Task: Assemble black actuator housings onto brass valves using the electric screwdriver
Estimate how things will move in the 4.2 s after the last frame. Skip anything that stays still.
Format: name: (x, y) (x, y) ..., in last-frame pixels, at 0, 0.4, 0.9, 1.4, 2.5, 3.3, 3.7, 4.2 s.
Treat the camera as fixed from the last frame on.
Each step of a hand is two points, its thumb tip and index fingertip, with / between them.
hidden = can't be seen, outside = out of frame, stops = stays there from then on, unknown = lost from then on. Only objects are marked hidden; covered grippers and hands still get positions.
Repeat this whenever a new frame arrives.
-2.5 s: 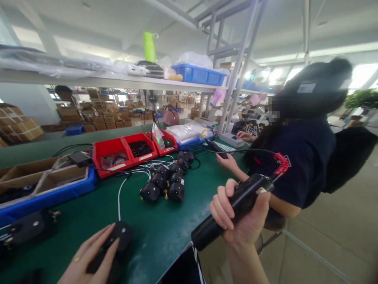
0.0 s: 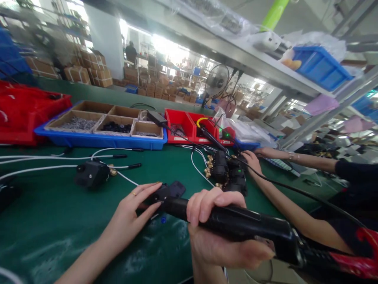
black electric screwdriver: (233, 223) (215, 232) (221, 234) (219, 235) (213, 234) (210, 236) (209, 240) (231, 247)
black actuator with white cable: (154, 197) (157, 198) (157, 198) (158, 198) (157, 198) (159, 197) (159, 197) (161, 200)
right hand: (274, 247)/(222, 208) (250, 264)/(206, 220) (221, 227)/(206, 203) (226, 273)/(211, 222) (219, 270)/(206, 226) (219, 233)/(202, 229) (211, 237)/(199, 231) (249, 248)/(230, 238)

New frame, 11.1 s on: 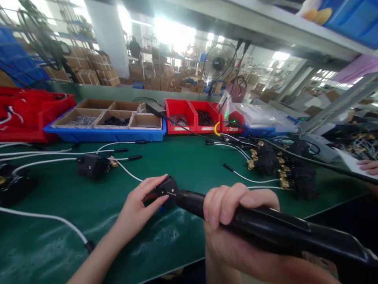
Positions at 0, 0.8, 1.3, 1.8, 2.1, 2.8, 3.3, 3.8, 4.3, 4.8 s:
black electric screwdriver: (266, 225) (252, 224) (252, 251) (245, 279) (237, 268) (235, 253) (263, 232) (287, 213) outside outside
black actuator with white cable: (167, 191) (169, 194) (169, 194) (169, 194) (169, 194) (169, 194) (169, 194) (180, 190) (244, 182) (266, 164)
black actuator with white cable: (93, 166) (97, 169) (127, 203) (143, 209) (144, 209) (144, 208) (147, 212) (166, 197) (231, 185) (254, 169)
left hand: (167, 195)/(168, 177) (94, 176)/(102, 155) (133, 209)/(133, 188) (143, 218)/(144, 197) (144, 216)/(144, 197) (144, 215)/(144, 197) (155, 220)/(150, 190) (171, 202)/(179, 180) (230, 189)/(240, 172) (257, 171)/(256, 157)

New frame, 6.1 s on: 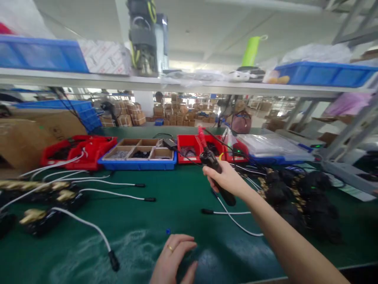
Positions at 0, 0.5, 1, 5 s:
black electric screwdriver: (217, 175) (204, 183) stops
brass valve on black base: (40, 221) (40, 221) (35, 227) (191, 235)
left hand: (189, 261)/(196, 249) outside/(3, 282) outside (165, 236)/(164, 213)
right hand: (201, 167)/(207, 175) (195, 182)/(198, 180) (28, 246)/(48, 218) (195, 247)/(196, 213)

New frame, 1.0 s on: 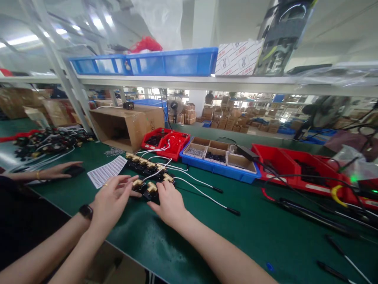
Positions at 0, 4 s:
brass valve on black base: (152, 192) outside
left hand: (130, 181)/(128, 179) (291, 273)/(278, 239)
right hand: (150, 205)/(157, 188) outside/(337, 266)

